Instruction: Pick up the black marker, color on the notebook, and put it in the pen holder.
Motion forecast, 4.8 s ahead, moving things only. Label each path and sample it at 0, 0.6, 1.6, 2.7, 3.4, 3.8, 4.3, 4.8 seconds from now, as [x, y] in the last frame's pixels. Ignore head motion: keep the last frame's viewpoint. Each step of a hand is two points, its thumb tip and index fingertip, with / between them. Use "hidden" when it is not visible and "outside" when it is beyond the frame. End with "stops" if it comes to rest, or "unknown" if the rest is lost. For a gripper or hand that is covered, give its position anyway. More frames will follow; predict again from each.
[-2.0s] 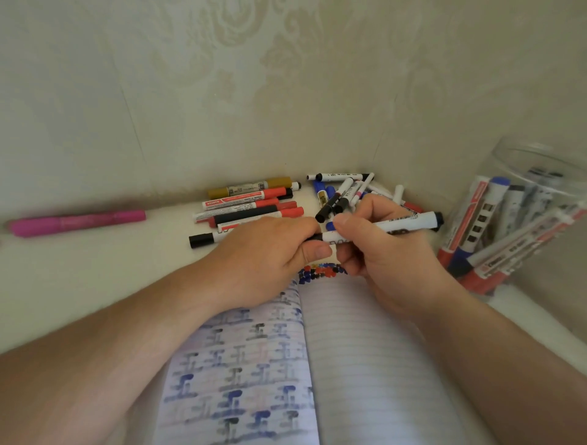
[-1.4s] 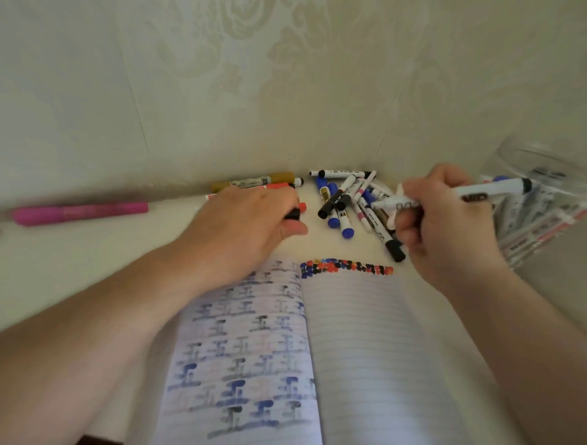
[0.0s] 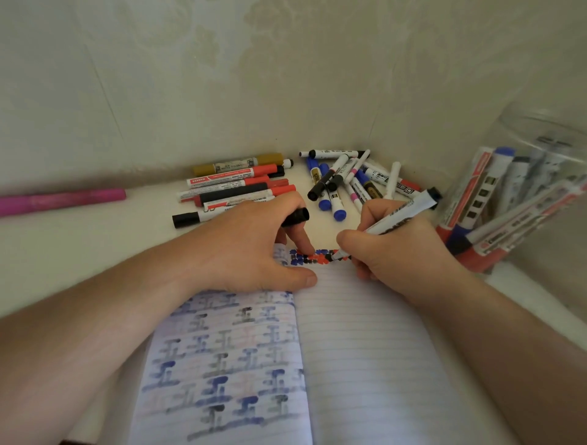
white marker with black cap: [385, 225] [390, 222] [401, 202] [333, 190] [374, 189] outside [560, 199] hidden
white whiteboard marker with black cap: [209, 216] [209, 216] [209, 216] [209, 216] [209, 216] [209, 216] [209, 216] [235, 210]
left hand: [323, 278]/[311, 229] [324, 278]/[312, 229] [318, 254]/[309, 233] [280, 165]/[279, 195] [324, 230]/[309, 231] [347, 270]/[331, 253] [330, 237]/[320, 239] [242, 219]/[234, 205]
right hand: [341, 239]/[361, 244] [344, 238]/[364, 243] [358, 195]/[367, 201] [362, 187]/[366, 194] [387, 159]/[428, 124] outside [558, 143]/[570, 190] [373, 206]/[358, 179]

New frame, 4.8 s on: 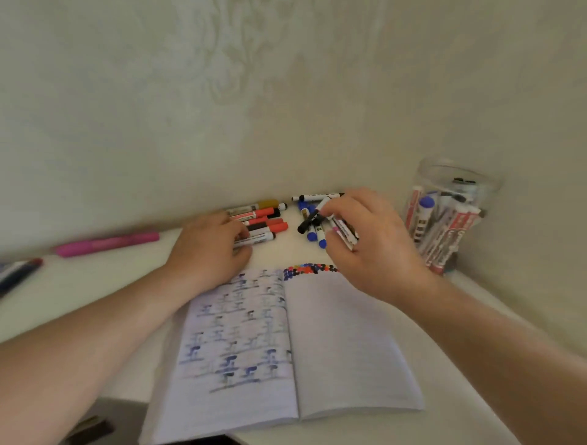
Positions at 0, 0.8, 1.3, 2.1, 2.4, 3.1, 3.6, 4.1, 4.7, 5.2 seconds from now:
white whiteboard marker with black cap: [242, 242] [323, 225] [335, 227] [363, 237] [354, 240] [351, 243] [355, 240] [359, 232] [333, 232] [308, 233]
left hand: [247, 249]/[241, 240] [309, 239]/[307, 231] [316, 246]/[314, 253] [312, 290]/[314, 263] [313, 289]/[314, 262] [313, 289]/[313, 263] [313, 289]/[314, 263] [302, 257]/[303, 233] [300, 249]/[310, 234] [276, 210]/[284, 229]
right hand: [336, 231]/[325, 213] [331, 214]/[317, 214] [311, 228]/[334, 241] [330, 258]/[341, 260] [326, 260]/[338, 264] [327, 263]/[338, 268] [329, 261]/[340, 265] [326, 243]/[344, 242] [352, 226]/[325, 229] [325, 239]/[325, 238]

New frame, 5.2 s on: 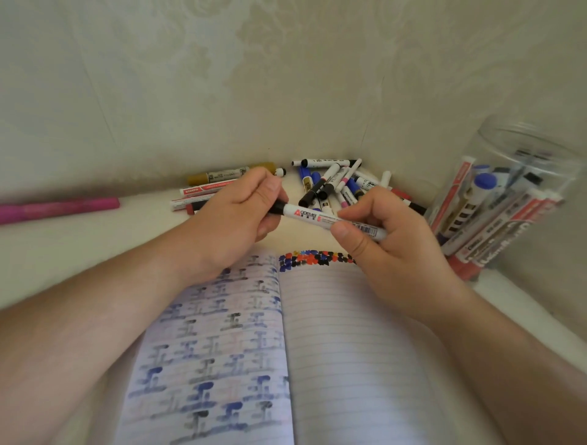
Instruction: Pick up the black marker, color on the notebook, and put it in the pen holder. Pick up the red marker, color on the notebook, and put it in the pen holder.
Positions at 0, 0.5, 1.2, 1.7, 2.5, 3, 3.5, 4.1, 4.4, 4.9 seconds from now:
white whiteboard marker with black cap: [323, 220] [325, 204] outside hidden hidden hidden hidden hidden hidden hidden
white marker with red cap: [239, 207] [239, 207] [239, 207] [239, 207] [264, 197] [353, 207] [358, 218] [413, 217] [390, 236] [386, 238]
left hand: [274, 178]/[282, 205] [282, 178]/[289, 197] [338, 307]/[336, 264] [269, 231]/[280, 227] [265, 193]/[255, 191] [324, 223]/[310, 212] [331, 232]/[310, 232] [330, 292]/[320, 255] stops
right hand: [341, 226]/[341, 225] [365, 205]/[370, 206] outside [570, 115]/[552, 98] [312, 219]/[303, 177] [335, 184]/[318, 200] [314, 213]/[344, 223] [347, 236]/[371, 236] [339, 248]/[356, 255] [340, 252]/[355, 257]

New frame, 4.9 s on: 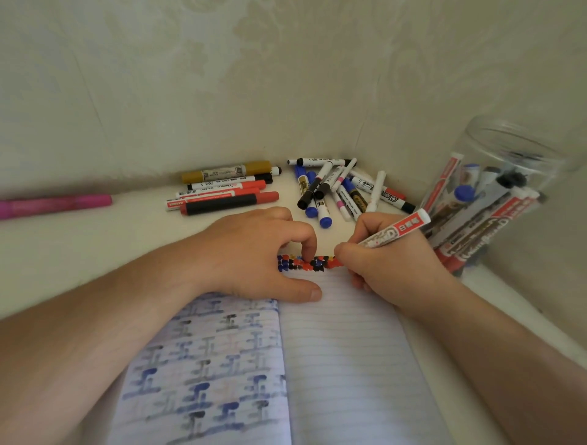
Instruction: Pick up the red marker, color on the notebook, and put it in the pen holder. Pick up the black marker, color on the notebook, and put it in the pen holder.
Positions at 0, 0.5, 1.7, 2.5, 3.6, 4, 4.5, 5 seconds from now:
white marker with red cap: [382, 238] [383, 237] [395, 217] [347, 222] outside outside [576, 217] hidden
left hand: [324, 293]/[317, 257] [325, 294]/[316, 255] [304, 229]/[309, 217] [290, 189]/[292, 210] [343, 274]/[330, 272] [343, 268]/[328, 265] [310, 246]/[320, 249] [221, 208]/[219, 193]
right hand: [336, 251]/[351, 256] [339, 251]/[353, 256] [391, 215]/[362, 211] [349, 222]/[341, 207] outside outside [494, 147]/[504, 173] [478, 150]/[479, 129]

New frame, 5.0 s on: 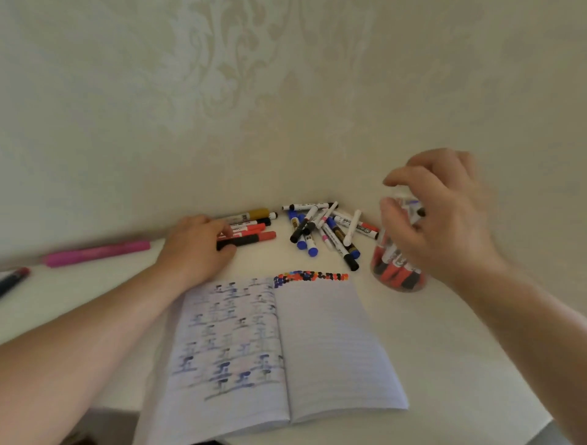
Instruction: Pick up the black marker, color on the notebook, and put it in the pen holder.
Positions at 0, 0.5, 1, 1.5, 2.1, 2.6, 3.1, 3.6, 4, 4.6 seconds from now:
black marker with red cap: [238, 240] [260, 223] [317, 224] [300, 220] [334, 235] [333, 243] [334, 244] [335, 244] [334, 245] [315, 231]
left hand: [232, 245]/[231, 234] [248, 231]/[241, 228] [307, 250]/[305, 225] [307, 250]/[308, 249] [311, 298]/[313, 275] [311, 299]/[312, 276] [311, 299]/[312, 278] [310, 300]/[311, 277] [312, 300]/[311, 278] [293, 254]/[294, 246]
right hand: [390, 194]/[391, 182] [299, 249]/[288, 224] [320, 220]/[311, 236] [305, 234]/[322, 242] [321, 265]/[333, 264] [320, 261]/[337, 266] [324, 262]/[341, 268] [325, 262]/[342, 267] [324, 261]/[340, 268] [350, 239]/[335, 238]

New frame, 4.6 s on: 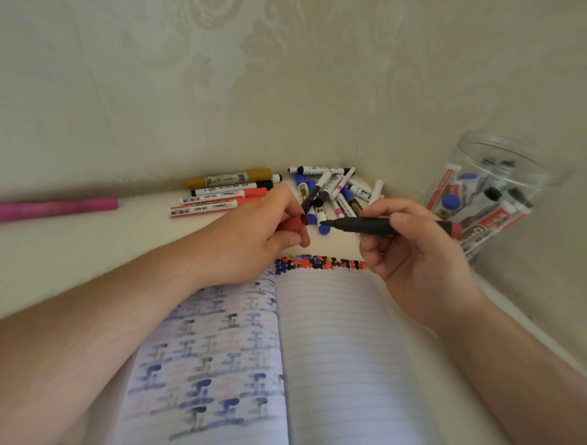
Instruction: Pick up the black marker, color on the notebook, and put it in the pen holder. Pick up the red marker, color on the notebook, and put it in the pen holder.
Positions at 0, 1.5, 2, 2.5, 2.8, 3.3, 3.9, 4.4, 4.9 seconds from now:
black marker with red cap: [385, 227] [359, 220] outside [506, 190] hidden hidden hidden hidden hidden
white marker with red cap: [213, 207] [213, 207] [213, 207] [213, 207] [213, 207] [227, 209] [370, 227] [349, 234] [356, 252]
left hand: [302, 233]/[304, 223] [314, 219]/[319, 219] [333, 261]/[333, 257] [309, 234]/[322, 245] [266, 216]/[288, 214] [230, 211]/[222, 203] [318, 236]/[312, 215] [326, 242]/[321, 243] [334, 254]/[325, 253]
right hand: [385, 222]/[367, 220] [351, 225]/[362, 211] outside [530, 135]/[526, 143] [488, 159]/[486, 167] [317, 239]/[308, 237] [334, 213]/[333, 220] [322, 229]/[339, 239] [327, 242]/[343, 247]

